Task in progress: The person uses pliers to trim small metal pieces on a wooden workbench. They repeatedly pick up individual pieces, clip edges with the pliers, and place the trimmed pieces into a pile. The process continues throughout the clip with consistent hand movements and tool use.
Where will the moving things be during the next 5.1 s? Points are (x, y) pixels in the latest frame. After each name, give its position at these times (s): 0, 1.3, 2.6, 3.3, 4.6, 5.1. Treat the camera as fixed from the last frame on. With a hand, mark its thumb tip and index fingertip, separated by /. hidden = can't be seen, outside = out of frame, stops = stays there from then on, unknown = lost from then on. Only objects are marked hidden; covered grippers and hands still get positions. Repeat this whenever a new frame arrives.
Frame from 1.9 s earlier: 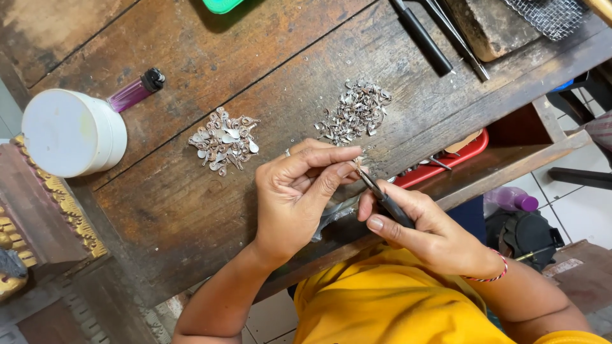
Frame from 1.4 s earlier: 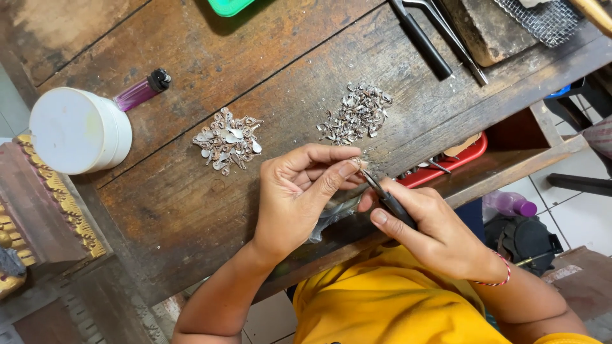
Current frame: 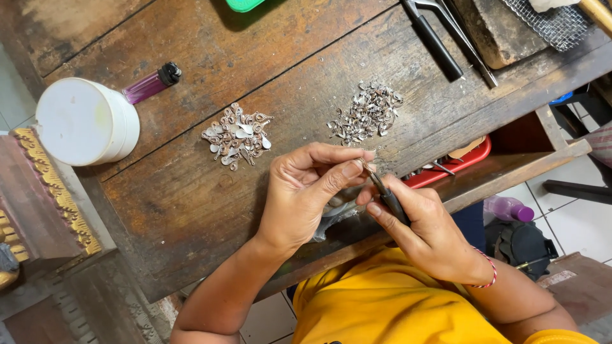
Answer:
black-handled pliers: (389, 199) (386, 196) (380, 196) (376, 191) (377, 187) (416, 174)
small ornate metal piece: (368, 166) (356, 158) (356, 160) (354, 155) (353, 152) (347, 144)
left hand: (356, 166)/(360, 155) (345, 162)/(352, 151) (349, 166)/(352, 158) (345, 163)/(346, 153) (343, 165)/(344, 152) (340, 154)/(340, 142)
right hand: (371, 208)/(365, 202) (369, 212)/(355, 183) (361, 210)/(349, 203) (356, 203)/(348, 205) (358, 204)/(352, 208) (380, 170)/(391, 143)

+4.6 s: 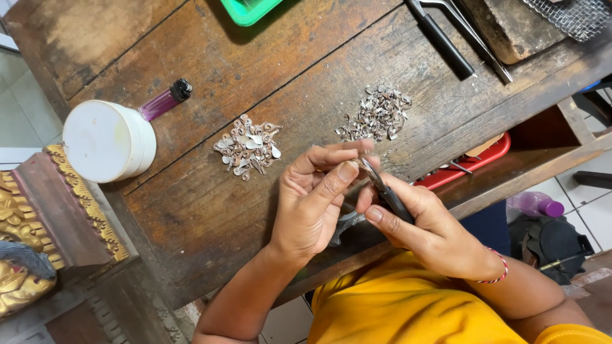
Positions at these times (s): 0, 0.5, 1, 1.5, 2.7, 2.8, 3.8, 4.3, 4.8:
black-handled pliers: (387, 193) (428, 178) (441, 130) (454, 151) (388, 194) (388, 196) (395, 203) (398, 200) (400, 199)
small ornate metal piece: (361, 160) (355, 151) (350, 148) (398, 156) (351, 161) (352, 160) (366, 171) (369, 167) (370, 167)
left hand: (352, 173)/(351, 160) (348, 162)/(348, 149) (346, 151)/(346, 149) (387, 163)/(395, 152) (345, 175)/(344, 146) (346, 174)/(345, 148) (362, 183)/(363, 161) (364, 179)/(366, 156) (368, 180)/(368, 160)
right hand: (369, 211)/(363, 214) (390, 175)/(400, 148) (413, 135)/(416, 136) (413, 161)/(424, 135) (374, 215)/(359, 194) (373, 217)/(358, 194) (377, 219)/(364, 206) (380, 216)/(374, 211) (381, 210)/(375, 205)

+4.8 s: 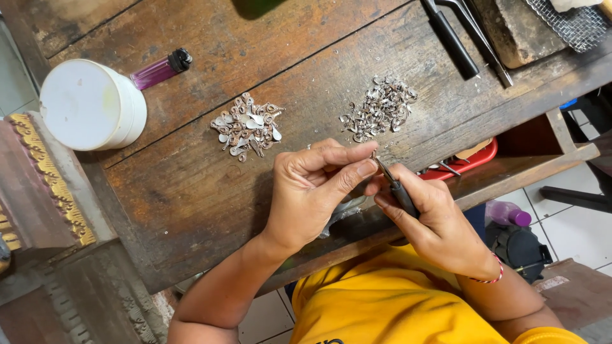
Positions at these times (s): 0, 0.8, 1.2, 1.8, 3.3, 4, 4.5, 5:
black-handled pliers: (399, 190) (393, 187) (439, 189) (390, 160) (388, 167) (383, 162) (376, 163) (374, 165)
small ornate metal piece: (375, 155) (370, 147) (345, 141) (343, 140) (348, 140) (341, 133) (336, 131) (335, 133)
left hand: (371, 168)/(373, 147) (367, 162)/(363, 135) (344, 150)/(346, 129) (337, 144)/(339, 127) (341, 143)/(345, 131) (334, 135)/(338, 123) (327, 133)/(333, 120) (326, 134)/(334, 123)
right hand: (378, 200)/(372, 195) (370, 199)/(365, 202) (409, 189)/(410, 169) (400, 152)/(370, 128) (393, 161)/(368, 139) (390, 158)/(366, 134) (385, 169)/(358, 138) (382, 171)/(359, 139)

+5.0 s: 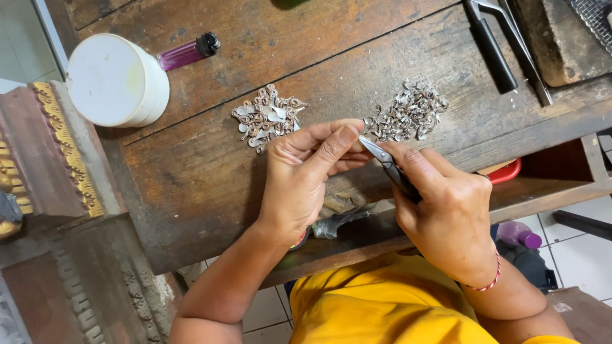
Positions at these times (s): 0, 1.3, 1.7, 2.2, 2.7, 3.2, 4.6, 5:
black-handled pliers: (396, 172) (408, 155) (402, 159) (432, 135) (457, 145) (395, 182) (403, 190) (422, 186)
small ornate metal piece: (360, 135) (382, 148) (382, 153) (363, 135) (358, 128) (375, 143) (383, 153) (369, 143)
left hand: (350, 136)/(360, 125) (375, 154)/(381, 139) (376, 153)/(379, 151) (361, 148)/(361, 122) (361, 146)/(356, 125) (366, 159)/(367, 145) (379, 168)/(380, 153) (363, 152)/(369, 136)
right hand: (403, 179)/(383, 144) (407, 160)/(397, 141) (399, 168)/(397, 150) (416, 135)/(422, 118) (418, 148)/(427, 129) (377, 197)/(362, 179) (377, 197)/(374, 194) (394, 194)/(387, 188)

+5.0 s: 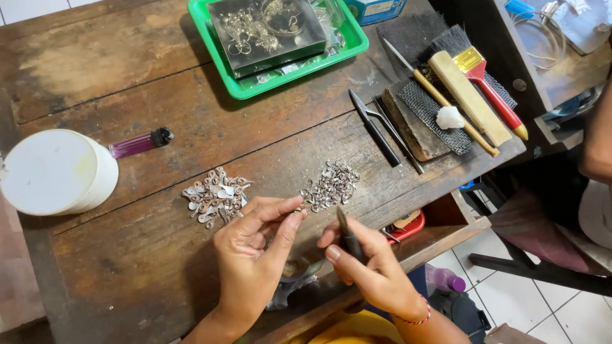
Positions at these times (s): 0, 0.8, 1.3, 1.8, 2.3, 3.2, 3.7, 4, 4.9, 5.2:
black-handled pliers: (349, 240) (396, 212) (395, 214) (395, 216) (392, 218) (349, 232) (338, 226) stops
small ornate metal piece: (302, 209) (290, 199) (292, 199) (297, 201) (294, 201) (293, 203) (305, 208) (306, 209) stops
left hand: (299, 217)/(301, 203) (286, 207)/(287, 194) (289, 209)/(290, 187) (296, 211)/(294, 194) (289, 206)/(295, 192) (293, 213)/(298, 199) (306, 219)/(310, 205) (306, 221)/(312, 207) (308, 217)/(311, 202) (311, 220)/(315, 206)
right hand: (328, 250)/(323, 246) (368, 211)/(370, 212) (367, 211)/(370, 212) (367, 211)/(369, 212) (365, 212)/(367, 213) (340, 226)/(336, 210) (343, 222)/(330, 197) (346, 229)/(328, 201) (346, 233)/(329, 205) (343, 234)/(331, 207)

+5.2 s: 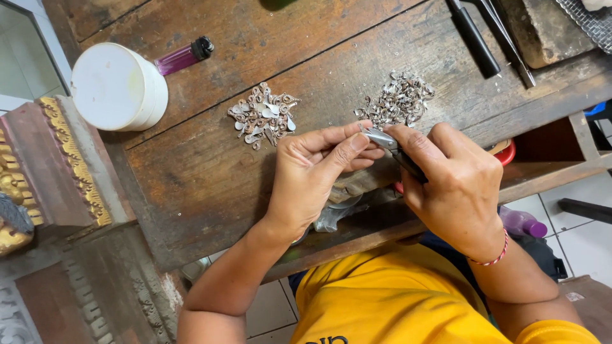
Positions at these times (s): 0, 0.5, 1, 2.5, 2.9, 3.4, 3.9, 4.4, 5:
black-handled pliers: (403, 156) (402, 157) (403, 161) (400, 154) (406, 157) (397, 209) (391, 209) (393, 214) (400, 213)
small ornate metal piece: (364, 129) (365, 131) (366, 132) (366, 131) (373, 131) (313, 130) (328, 131) (339, 127) (332, 116)
left hand: (365, 142)/(371, 126) (364, 142)/(370, 126) (364, 143)/(371, 129) (366, 147)/(370, 134) (370, 147)/(374, 133) (320, 136)/(309, 110) (334, 144)/(324, 118) (342, 136)/(341, 125) (336, 127)/(329, 118)
right hand: (404, 162)/(392, 129) (402, 168)/(394, 134) (409, 175)/(394, 140) (394, 157)/(385, 124) (408, 163)/(390, 131) (400, 182)/(387, 188) (395, 181)/(382, 188) (394, 224)/(375, 190) (396, 196)/(379, 188)

